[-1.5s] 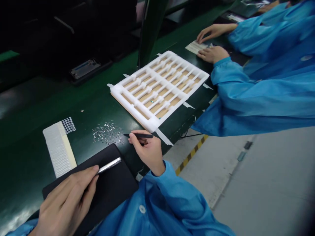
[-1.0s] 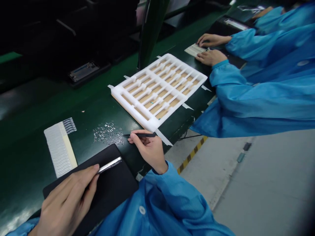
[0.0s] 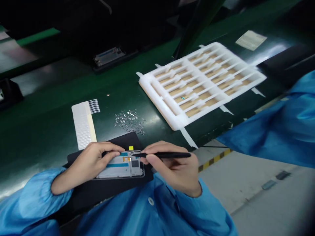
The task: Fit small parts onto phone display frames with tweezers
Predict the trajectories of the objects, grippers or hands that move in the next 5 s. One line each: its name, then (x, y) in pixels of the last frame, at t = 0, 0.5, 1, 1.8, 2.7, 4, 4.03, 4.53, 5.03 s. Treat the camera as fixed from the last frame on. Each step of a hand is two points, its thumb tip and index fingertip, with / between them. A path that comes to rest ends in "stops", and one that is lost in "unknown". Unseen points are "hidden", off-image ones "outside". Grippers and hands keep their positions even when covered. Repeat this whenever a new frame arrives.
black tweezers: (161, 155) (143, 152) (145, 151) (146, 158) (144, 162) (189, 150) (192, 153) (142, 187) (141, 163)
left hand: (119, 152)/(125, 151) (119, 153)/(126, 150) (122, 153)/(125, 152) (122, 151)/(125, 151) (117, 153)/(119, 150) (96, 117)/(94, 116) (97, 118)/(95, 117) (119, 168)/(123, 162) (107, 161)/(114, 155)
right hand: (147, 154)/(145, 154) (134, 153)/(131, 153) (135, 151)/(132, 152) (136, 156)/(130, 153) (133, 158)/(130, 155) (173, 144)/(163, 145) (178, 145)/(166, 146) (139, 167)/(129, 168) (140, 152)/(132, 152)

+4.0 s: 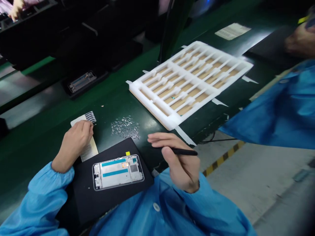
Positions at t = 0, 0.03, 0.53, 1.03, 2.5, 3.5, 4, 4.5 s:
black tweezers: (176, 151) (179, 153) (139, 193) (139, 168) (174, 153) (173, 149) (176, 148) (180, 135)
phone display frame with blue strips: (118, 172) (118, 172) (117, 170) (119, 171) (111, 154) (100, 61) (99, 61) (93, 69)
left hand: (92, 129)/(91, 129) (93, 131)/(92, 130) (117, 176)/(120, 169) (106, 170)/(113, 163) (104, 163)/(105, 148) (101, 64)/(97, 58) (100, 66)/(95, 63) (130, 164)/(138, 147)
right hand: (162, 147)/(152, 148) (166, 147)/(154, 150) (136, 173)/(126, 175) (137, 158)/(129, 158) (174, 150)/(155, 149) (177, 142)/(160, 146) (182, 140)/(160, 144) (170, 132)/(165, 132)

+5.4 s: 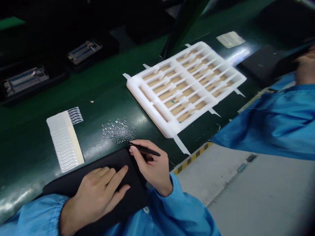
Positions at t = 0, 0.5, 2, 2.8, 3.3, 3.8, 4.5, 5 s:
black tweezers: (145, 149) (143, 149) (146, 149) (140, 147) (136, 147) (157, 138) (138, 146) (160, 143)
right hand: (133, 148)/(131, 144) (133, 148)/(130, 145) (136, 146)/(131, 144) (132, 147)/(128, 144) (129, 147)/(124, 145) (147, 138)/(144, 136) (130, 147)/(126, 144) (149, 143)/(146, 141)

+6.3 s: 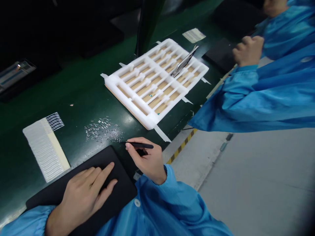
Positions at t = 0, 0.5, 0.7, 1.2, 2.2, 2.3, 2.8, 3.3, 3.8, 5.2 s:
black tweezers: (138, 145) (139, 144) (137, 144) (144, 142) (146, 141) (148, 140) (155, 139) (152, 137) (153, 138) (126, 166)
phone display frame with blue strips: (185, 62) (185, 62) (185, 62) (185, 62) (185, 62) (185, 62) (185, 62) (185, 62) (201, 39) (100, 184)
left hand: (113, 179)/(114, 163) (112, 179)/(114, 164) (112, 179)/(114, 164) (112, 179)/(114, 164) (112, 179)/(114, 164) (112, 179)/(114, 164) (114, 179)/(116, 159) (194, 72)/(181, 72) (206, 29)/(205, 21) (95, 170)/(106, 164)
right hand: (128, 144)/(127, 143) (129, 144)/(126, 142) (128, 144)/(126, 142) (133, 143)/(131, 142) (136, 143)/(135, 141) (138, 142)/(137, 141) (148, 141)/(142, 139) (144, 138)/(141, 135) (143, 139)/(139, 137) (114, 172)/(113, 170)

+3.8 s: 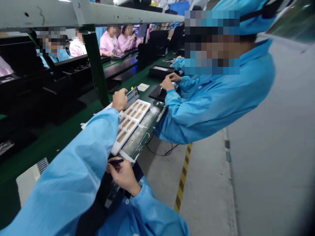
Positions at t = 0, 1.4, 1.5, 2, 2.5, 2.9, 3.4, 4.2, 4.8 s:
black tweezers: (115, 162) (87, 186) (87, 187) (88, 185) (89, 184) (90, 185) (89, 189) (87, 192) (96, 184)
phone display frame with blue strips: (131, 98) (75, 214) (75, 214) (74, 213) (74, 212) (75, 211) (73, 210) (65, 214) (65, 214)
left hand: (128, 95)/(128, 92) (69, 200)/(81, 194) (70, 200)/(82, 193) (72, 200)/(82, 193) (75, 198)/(82, 194) (77, 198)/(82, 195) (75, 196)/(81, 195) (48, 177)/(49, 176) (43, 175)/(43, 175)
right hand: (106, 164)/(105, 163) (79, 194)/(80, 193) (79, 194)/(80, 193) (79, 191)/(81, 190) (80, 189)/(81, 190) (83, 190)/(81, 190) (82, 193)/(77, 193) (82, 196)/(76, 196) (90, 186)/(84, 185)

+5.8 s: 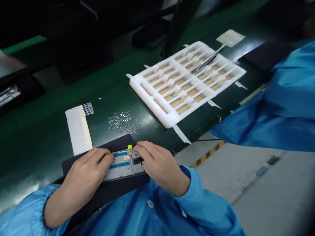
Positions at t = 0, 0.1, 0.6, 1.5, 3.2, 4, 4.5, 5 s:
black tweezers: (138, 160) (138, 159) (133, 162) (134, 166) (185, 151) (182, 135) (178, 133) (160, 138)
phone display frame with blue strips: (122, 165) (122, 164) (121, 164) (122, 164) (77, 55) (71, 61) stops
phone display frame with blue strips: (209, 59) (209, 59) (209, 59) (209, 59) (209, 59) (226, 43) (177, 79) (120, 154)
left hand: (110, 162)/(114, 157) (109, 162)/(114, 158) (115, 162)/(122, 153) (115, 161)/(123, 153) (103, 47)/(86, 45) (244, 35)/(237, 27) (193, 66)/(199, 55) (103, 167)/(123, 155)
right hand: (144, 152)/(133, 150) (143, 152)/(132, 149) (135, 152)/(132, 152) (136, 155)/(131, 150) (197, 146)/(169, 147) (186, 130)/(165, 140) (174, 129)/(165, 129) (152, 136)/(150, 133)

